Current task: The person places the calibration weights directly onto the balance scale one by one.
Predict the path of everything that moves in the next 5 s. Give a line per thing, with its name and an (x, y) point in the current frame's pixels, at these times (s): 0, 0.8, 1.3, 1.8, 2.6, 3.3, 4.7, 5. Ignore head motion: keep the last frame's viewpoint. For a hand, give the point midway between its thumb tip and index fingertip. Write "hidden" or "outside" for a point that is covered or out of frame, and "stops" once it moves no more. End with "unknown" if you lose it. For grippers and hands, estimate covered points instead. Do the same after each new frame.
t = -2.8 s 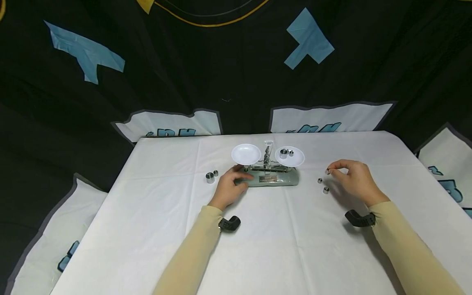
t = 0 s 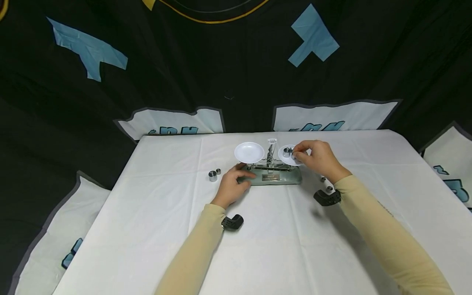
right hand: (289, 153) (288, 153) (300, 147) (326, 154) (334, 173) (326, 183) (323, 186) (323, 187)

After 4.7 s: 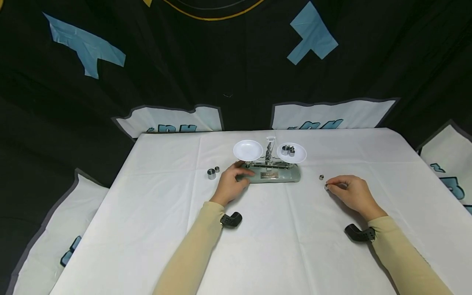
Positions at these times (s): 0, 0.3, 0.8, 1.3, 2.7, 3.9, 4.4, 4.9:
medium silver calibration weight: (327, 187) (327, 187) (327, 186) (328, 173) (299, 148) (296, 152) stops
right hand: (321, 184) (321, 185) (323, 184) (323, 170) (295, 146) (290, 149) (292, 148) (306, 147)

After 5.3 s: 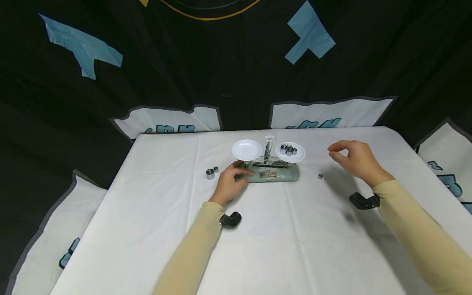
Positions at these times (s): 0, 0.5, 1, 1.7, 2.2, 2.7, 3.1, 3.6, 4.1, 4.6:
right hand: (322, 152) (325, 162) (322, 169) (318, 172) (315, 174) stops

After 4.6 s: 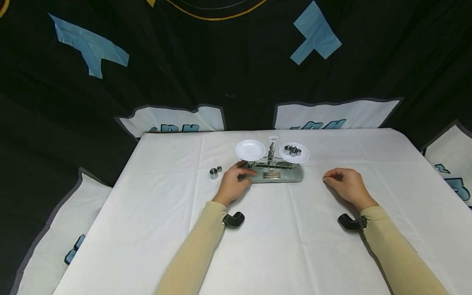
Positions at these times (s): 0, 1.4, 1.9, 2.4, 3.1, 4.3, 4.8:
small silver calibration weight: (324, 179) (331, 164) (320, 153) (303, 154) (298, 156) stops
right hand: (318, 178) (325, 163) (315, 153) (299, 152) (294, 155) (293, 154) (306, 151)

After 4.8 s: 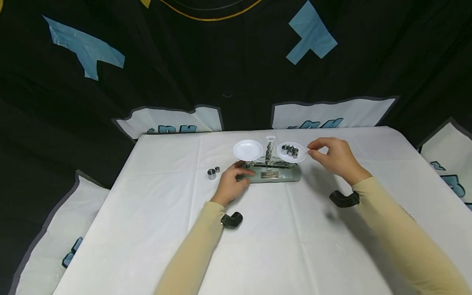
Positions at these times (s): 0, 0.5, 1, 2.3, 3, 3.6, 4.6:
left hand: (245, 177) (245, 177) (245, 177) (245, 177) (245, 177) (245, 177) (239, 170)
right hand: (303, 150) (321, 155) (314, 166) (282, 176) stops

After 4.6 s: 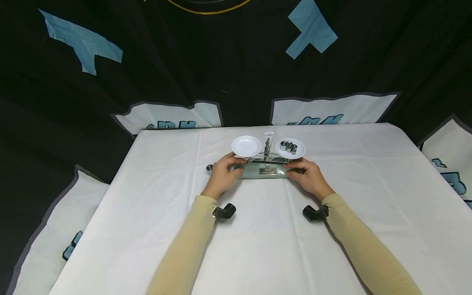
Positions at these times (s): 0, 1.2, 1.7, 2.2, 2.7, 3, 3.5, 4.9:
large silver calibration weight: (209, 169) (209, 169) (209, 169) (212, 169) (212, 170) (211, 171) (211, 162) (249, 143)
left hand: (238, 166) (202, 161) (205, 165) (206, 166) (206, 167) (206, 167) (205, 158) (245, 137)

